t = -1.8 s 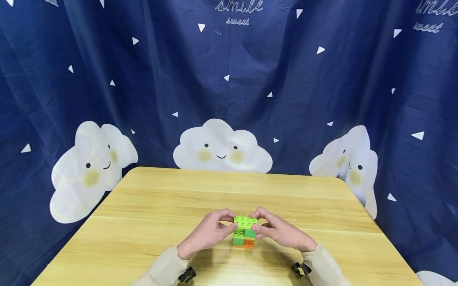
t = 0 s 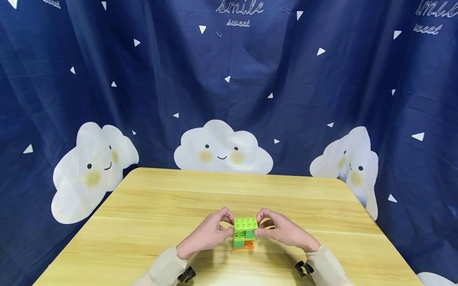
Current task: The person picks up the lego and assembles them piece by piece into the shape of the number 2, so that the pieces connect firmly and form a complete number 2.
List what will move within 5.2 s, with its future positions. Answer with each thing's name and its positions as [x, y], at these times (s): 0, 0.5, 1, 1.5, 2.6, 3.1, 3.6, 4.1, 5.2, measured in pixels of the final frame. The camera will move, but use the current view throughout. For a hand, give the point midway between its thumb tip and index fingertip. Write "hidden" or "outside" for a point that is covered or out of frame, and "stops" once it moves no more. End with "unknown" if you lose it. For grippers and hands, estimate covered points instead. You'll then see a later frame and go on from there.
lime green flat lego plate: [246, 224] [245, 222] [244, 217] [243, 213] [243, 210] [242, 210] [242, 211] stops
right hand: [255, 230] [253, 229] [251, 226] [251, 223] [249, 221] [249, 220] [249, 222] [249, 224] [248, 227]

